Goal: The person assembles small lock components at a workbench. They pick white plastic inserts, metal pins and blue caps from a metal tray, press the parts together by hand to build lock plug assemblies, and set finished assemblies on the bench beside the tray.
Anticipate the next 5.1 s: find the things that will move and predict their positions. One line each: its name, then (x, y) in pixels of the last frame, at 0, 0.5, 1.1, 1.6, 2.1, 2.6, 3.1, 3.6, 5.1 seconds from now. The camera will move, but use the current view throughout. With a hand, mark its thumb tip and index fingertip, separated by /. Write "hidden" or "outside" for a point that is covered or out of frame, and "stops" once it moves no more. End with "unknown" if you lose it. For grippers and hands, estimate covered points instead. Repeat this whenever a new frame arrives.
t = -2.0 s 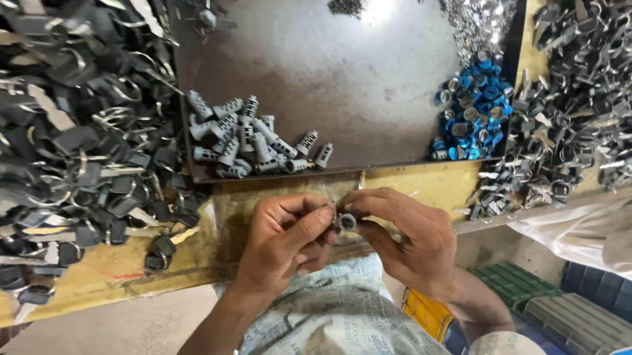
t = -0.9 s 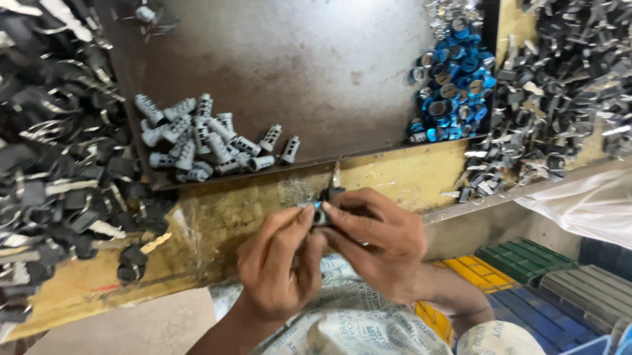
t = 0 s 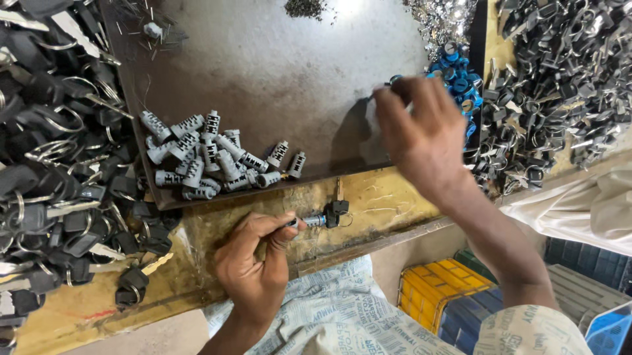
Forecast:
grey lock plug: (292, 224) (291, 223) (318, 269) (336, 271) (267, 244) (287, 250) (305, 256) hidden hidden
black-headed keys on ring: (337, 210) (337, 210) (337, 210) (337, 210) (333, 215) (344, 260) (326, 264) hidden hidden
blue metal cap: hidden (362, 116) (326, 269) (338, 267) (269, 240) (289, 247) (308, 253) hidden hidden
left hand: (289, 222)/(290, 215) (289, 222)/(290, 214) (327, 264)/(321, 258) (343, 272)/(350, 262) (272, 242)/(272, 228) (290, 251)/(295, 235) (305, 257)/(303, 241) (264, 222)/(266, 208) (278, 213)/(274, 214)
right hand: (379, 98)/(382, 92) (378, 122)/(381, 104) (332, 272)/(332, 255) (333, 278)/(344, 270) (331, 222)/(335, 207) (344, 244)/(345, 246) (325, 259)/(328, 252) outside outside

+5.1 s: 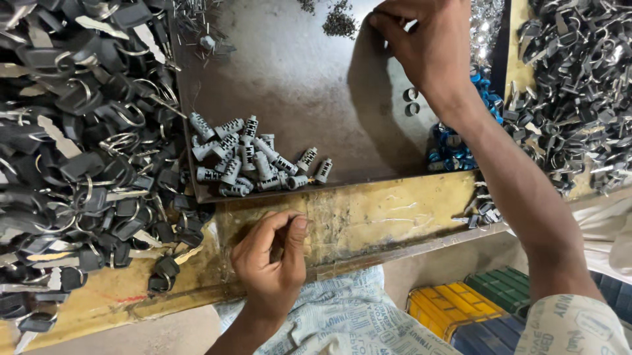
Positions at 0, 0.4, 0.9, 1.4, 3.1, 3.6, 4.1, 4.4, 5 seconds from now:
grey lock plug: (324, 171) (324, 171) (324, 171) (324, 171) (324, 171) (324, 171) (324, 171) (324, 171) (351, 118)
left hand: (302, 218)/(298, 219) (300, 223)/(305, 223) (338, 240)/(333, 237) (338, 238)/(333, 238) (294, 215)/(299, 215) (315, 246)/(327, 245) (312, 245)/(321, 240) (318, 245)/(324, 244) (300, 220)/(310, 227)
right hand: (380, 22)/(380, 17) (387, 102)/(385, 116) (351, 236)/(356, 229) (355, 238)/(355, 232) unknown

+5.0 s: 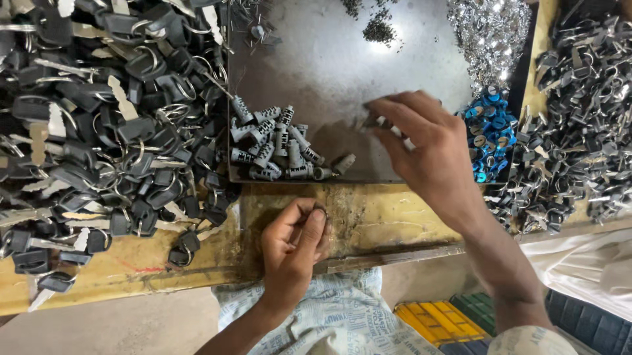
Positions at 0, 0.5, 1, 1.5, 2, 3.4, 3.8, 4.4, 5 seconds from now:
grey lock plug: (380, 123) (359, 235) (356, 232) (365, 242) (366, 242) (333, 225) (357, 251) (353, 244) (349, 238)
blue metal cap: (436, 106) (436, 106) (436, 106) (436, 106) (436, 106) (374, 183) (374, 250) (364, 243) (356, 236)
left hand: (321, 215)/(328, 223) (338, 228)/(341, 241) (343, 229)/(341, 237) (350, 240)/(349, 243) (368, 255)/(362, 237) (333, 223)/(331, 219) (352, 257)/(348, 245) (352, 289)/(352, 277) (352, 238)/(346, 229)
right hand: (369, 133)/(359, 113) (361, 240)/(361, 218) (357, 241)/(359, 220) (364, 249)/(368, 227) (358, 248)/(371, 227) (377, 191)/(381, 188) (369, 257)/(388, 247) (355, 289)/(378, 277) (504, 221)/(515, 211)

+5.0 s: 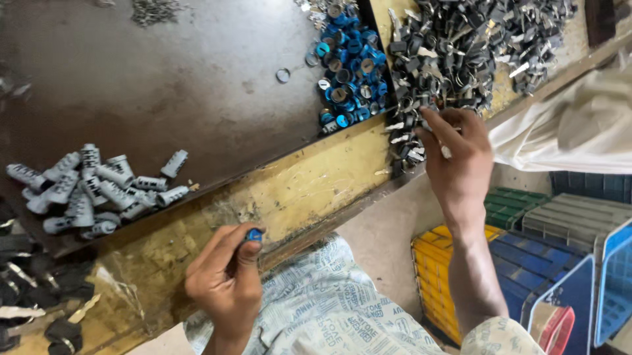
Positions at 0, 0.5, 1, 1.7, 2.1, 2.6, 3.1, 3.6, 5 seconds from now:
grey lock plug: (252, 238) (245, 240) (231, 251) (256, 260) (256, 223) (249, 220) (242, 213) stops
grey lock plug: (330, 127) (330, 127) (330, 127) (330, 127) (330, 127) (274, 108) (230, 137) stops
black-headed keys on ring: (429, 120) (350, 176) (272, 226) (272, 254) (290, 221) (283, 212) (272, 203) stops
blue metal cap: (254, 235) (246, 238) (230, 249) (259, 259) (271, 221) (261, 214) (251, 207) stops
left hand: (257, 236)/(254, 227) (250, 236)/(253, 227) (236, 249)/(248, 236) (255, 260)/(256, 239) (272, 231)/(272, 212) (275, 227)/(271, 207) (235, 225)/(229, 219) (224, 223)/(221, 220) (247, 231)/(251, 226)
right hand: (422, 140)/(426, 125) (359, 172)/(358, 170) (279, 223)/(275, 211) (273, 253)/(283, 248) (358, 121)/(333, 118) (284, 125)/(280, 114) outside (273, 3)/outside (255, 110)/(248, 112)

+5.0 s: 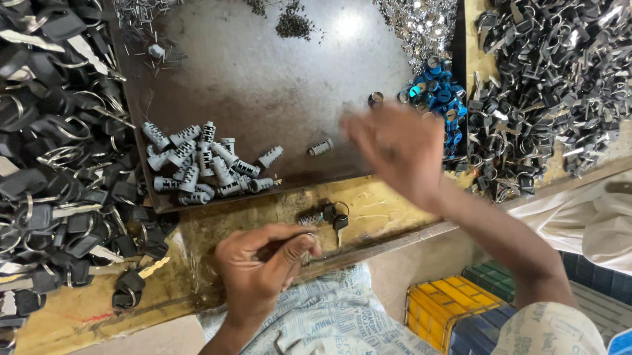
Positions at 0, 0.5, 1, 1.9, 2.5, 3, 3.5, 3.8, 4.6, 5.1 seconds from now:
left hand: (306, 235)/(309, 232) (282, 225)/(286, 222) (293, 230)/(302, 228) (292, 229)/(297, 232) (291, 222)/(292, 221) (287, 222)/(287, 221) (274, 238)/(284, 232) (290, 249)/(299, 240) (299, 245)/(307, 242) (280, 233)/(293, 236)
right hand: (341, 129)/(334, 129) (326, 68)/(322, 59) (332, 229)/(328, 228) (314, 176)/(307, 170) (284, 97)/(256, 74) (271, 77)/(253, 74) (310, 243)/(317, 231) (313, 244)/(323, 242) (319, 245)/(307, 232) (331, 148)/(317, 124)

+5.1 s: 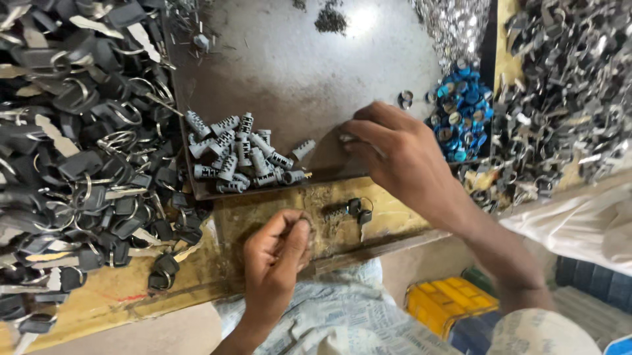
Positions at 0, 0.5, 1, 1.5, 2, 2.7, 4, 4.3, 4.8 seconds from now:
grey lock plug: (348, 138) (353, 225) (343, 227) (334, 222) (332, 230) (335, 240) (290, 221) (292, 222) (332, 235)
blue metal cap: (407, 96) (407, 96) (407, 96) (407, 96) (407, 96) (407, 96) (407, 96) (407, 96) (359, 224)
left hand: (304, 226)/(315, 229) (323, 234)/(336, 247) (324, 231)/(328, 245) (321, 223)/(322, 228) (321, 229)/(318, 236) (321, 244)/(315, 251) (291, 221)/(287, 214) (292, 221)/(288, 215) (327, 232)/(326, 225)
right hand: (357, 145)/(346, 120) (359, 224)/(364, 211) (341, 240)/(345, 218) (332, 229)/(335, 209) (334, 241)/(335, 217) (335, 245)/(341, 225) (378, 93)/(382, 91) (385, 102)/(381, 95) (360, 222)/(366, 214)

